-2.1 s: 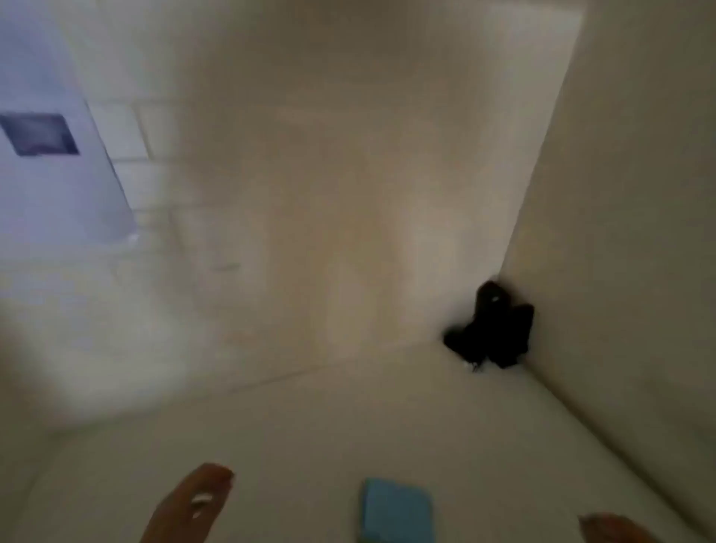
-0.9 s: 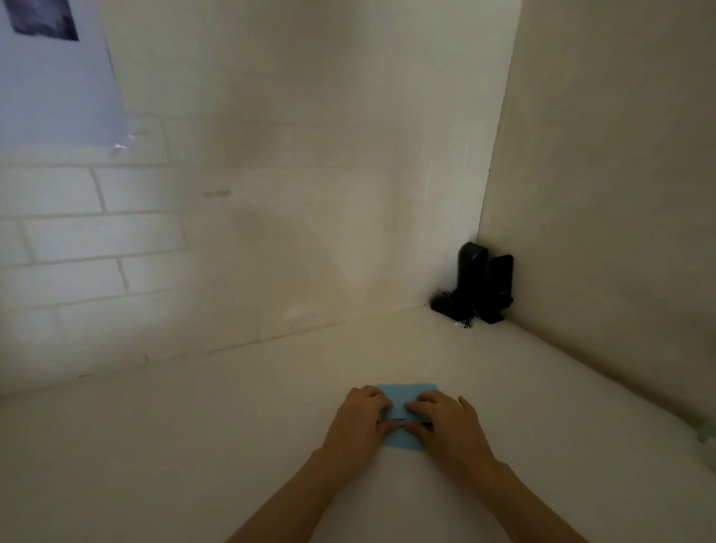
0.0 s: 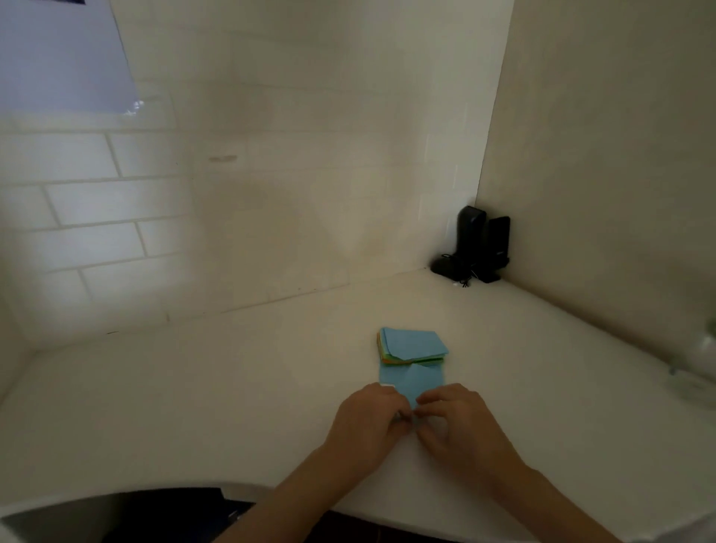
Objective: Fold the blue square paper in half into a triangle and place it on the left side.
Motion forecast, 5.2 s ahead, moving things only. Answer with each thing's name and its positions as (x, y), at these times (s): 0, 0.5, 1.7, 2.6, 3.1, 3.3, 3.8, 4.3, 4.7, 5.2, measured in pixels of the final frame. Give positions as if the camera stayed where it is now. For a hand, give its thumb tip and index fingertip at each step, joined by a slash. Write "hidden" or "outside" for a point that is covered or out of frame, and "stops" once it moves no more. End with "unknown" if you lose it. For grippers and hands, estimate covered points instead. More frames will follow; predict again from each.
blue square paper: (413, 387) (415, 392) (417, 408) (420, 408) (421, 413) (423, 415) (416, 417) (405, 415) stops
left hand: (412, 423)/(409, 419) (410, 415)/(397, 409) (396, 417)/(401, 417) (411, 415)/(397, 390) (390, 407)/(405, 417) (420, 429)/(404, 428) (402, 439)/(403, 432) (393, 412)/(384, 410) (405, 415)/(383, 419) (378, 410)/(384, 397)
right hand: (419, 424)/(413, 421) (408, 418)/(415, 418) (415, 427)/(420, 425) (417, 423)/(436, 422) (446, 414)/(429, 396) (459, 420)/(434, 406) (426, 420)/(420, 404) (420, 413)/(431, 424) (410, 410)/(426, 413) (424, 419)/(428, 420)

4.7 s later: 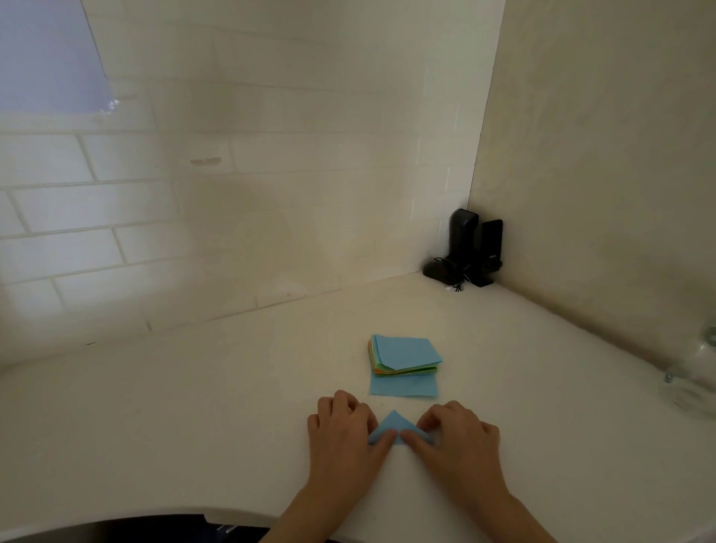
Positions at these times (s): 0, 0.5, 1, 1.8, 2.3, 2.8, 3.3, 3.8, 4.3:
blue square paper: (396, 427) (395, 430) (397, 429) (295, 364) (301, 353) stops
blue square paper: (406, 353) (406, 353) (406, 353) (406, 353) (401, 353) (399, 350) (407, 405) (406, 404) (400, 408)
left hand: (397, 429)/(375, 434) (370, 424)/(376, 410) (393, 430)/(378, 409) (279, 357)/(278, 360) (285, 349)/(281, 345) (347, 367)/(346, 359) (392, 441)/(392, 420) (392, 430)/(387, 430) (392, 435)/(388, 427)
right hand: (402, 424)/(419, 427) (417, 433)/(421, 434) (420, 429)/(426, 434) (385, 367)/(391, 353) (392, 371)/(392, 380) (393, 366)/(398, 365) (401, 440)/(406, 443) (393, 438)/(399, 441) (395, 440)/(400, 425)

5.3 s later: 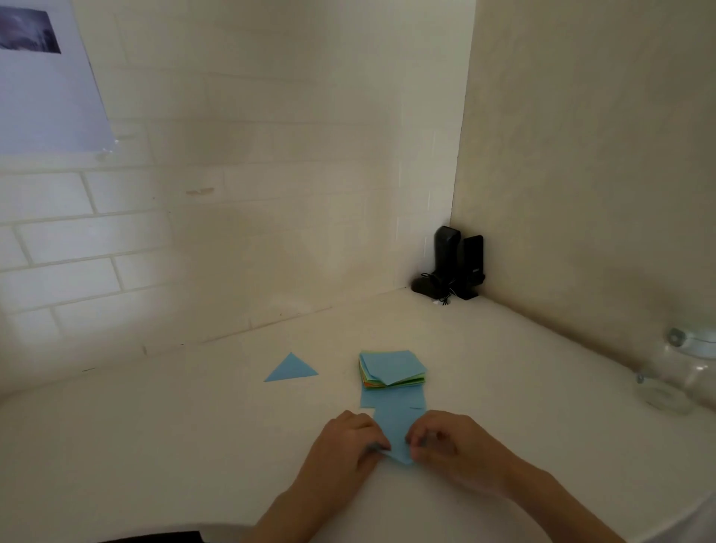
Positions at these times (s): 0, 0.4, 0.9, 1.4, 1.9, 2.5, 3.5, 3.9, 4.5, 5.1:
blue square paper: (398, 433) (401, 430) (399, 430) (400, 429) (403, 432) (417, 434) (400, 438) (398, 442) (404, 441) (308, 376)
left hand: (381, 450)/(388, 442) (393, 451)/(388, 449) (401, 442)/(376, 439) (394, 438)/(375, 433) (364, 455)/(387, 445) (432, 470)/(409, 463) (396, 437)/(371, 453) (374, 433)/(365, 425) (400, 435)/(385, 411) (293, 371)/(294, 368)
right hand: (412, 453)/(412, 446) (412, 466)/(417, 462) (406, 446)/(418, 455) (406, 453)/(420, 437) (416, 457)/(419, 426) (433, 455)/(418, 436) (405, 435)/(425, 442) (420, 443)/(428, 433) (426, 448)/(431, 442) (384, 387)/(387, 373)

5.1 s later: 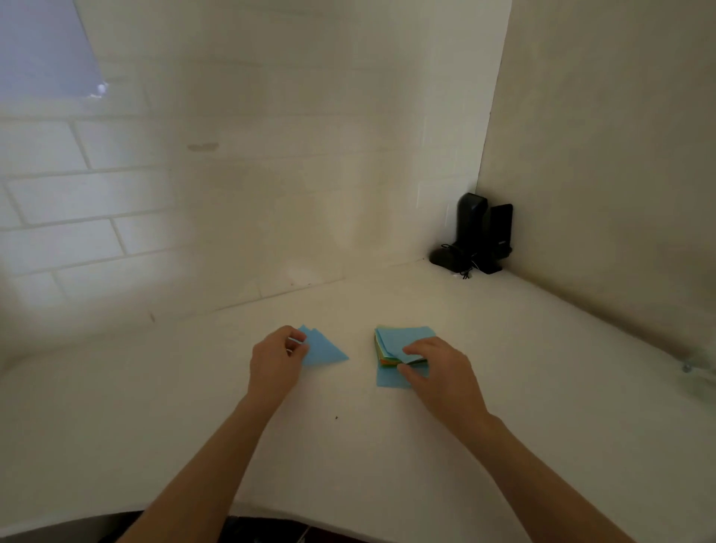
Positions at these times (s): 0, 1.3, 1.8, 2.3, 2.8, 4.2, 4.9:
blue square paper: (405, 341) (432, 383) (434, 382) (435, 388) (431, 389) (424, 397) (422, 387)
left hand: (305, 345)/(306, 342) (422, 417)/(419, 412) (429, 410)/(422, 410) (408, 412)/(419, 401) (397, 426)/(420, 397) (412, 409)/(408, 387) (438, 415)/(416, 393)
right hand: (401, 366)/(405, 351) (435, 416)/(433, 419) (429, 412)/(430, 410) (447, 414)/(435, 408) (437, 406)/(439, 413) (427, 418)/(443, 391) (438, 394)/(426, 385)

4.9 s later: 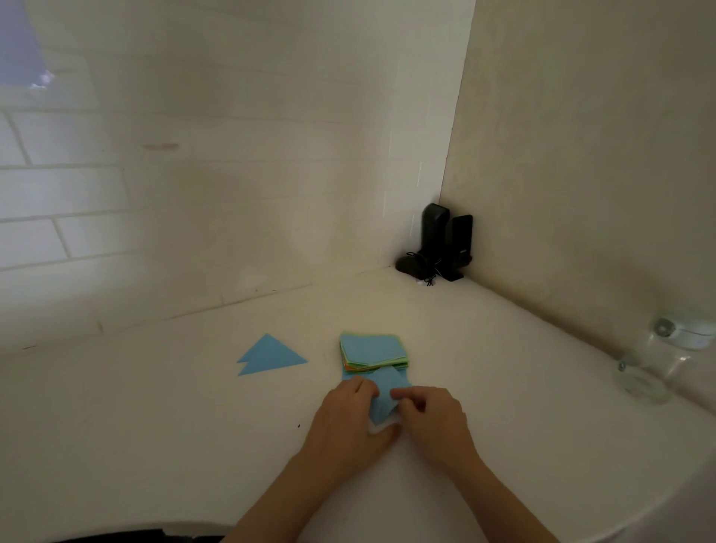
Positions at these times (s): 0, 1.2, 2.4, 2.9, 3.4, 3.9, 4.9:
blue square paper: (386, 393) (361, 384) (364, 392) (282, 363) (277, 356) stops
light green square paper: hidden hidden hidden hidden hidden (368, 338) (363, 358)
left hand: (400, 421)/(380, 399) (358, 382)/(337, 391) (347, 393)/(346, 379) (265, 356)/(264, 353) (264, 358)/(259, 348) (346, 376)/(346, 361) (341, 397)/(342, 376)
right hand: (401, 400)/(389, 391) (362, 381)/(390, 400) (384, 393)/(390, 386) (360, 368)/(364, 343) (358, 372)/(355, 367) (361, 375)/(368, 371) (382, 373)/(382, 371)

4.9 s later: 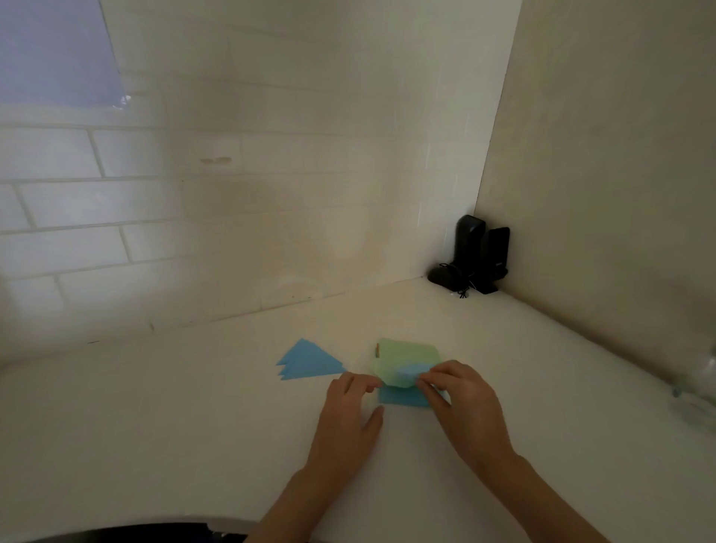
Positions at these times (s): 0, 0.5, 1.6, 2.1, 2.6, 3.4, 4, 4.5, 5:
blue square paper: (414, 372) (428, 407) (419, 411) (425, 425) (428, 422) (429, 423) (442, 430) (413, 431) (415, 427)
left hand: (379, 407)/(380, 385) (415, 432)/(409, 429) (388, 434)/(401, 418) (402, 439)/(415, 434) (416, 427)/(401, 426) (406, 420)/(407, 415) (436, 451)/(431, 453) (398, 433)/(392, 433) (414, 421)/(390, 424)
right hand: (420, 385)/(420, 383) (422, 434)/(422, 438) (424, 427)/(425, 424) (430, 439)/(432, 436) (434, 445)/(440, 450) (438, 447)/(440, 415) (455, 459)/(438, 428) (427, 433)/(426, 434) (417, 423)/(434, 430)

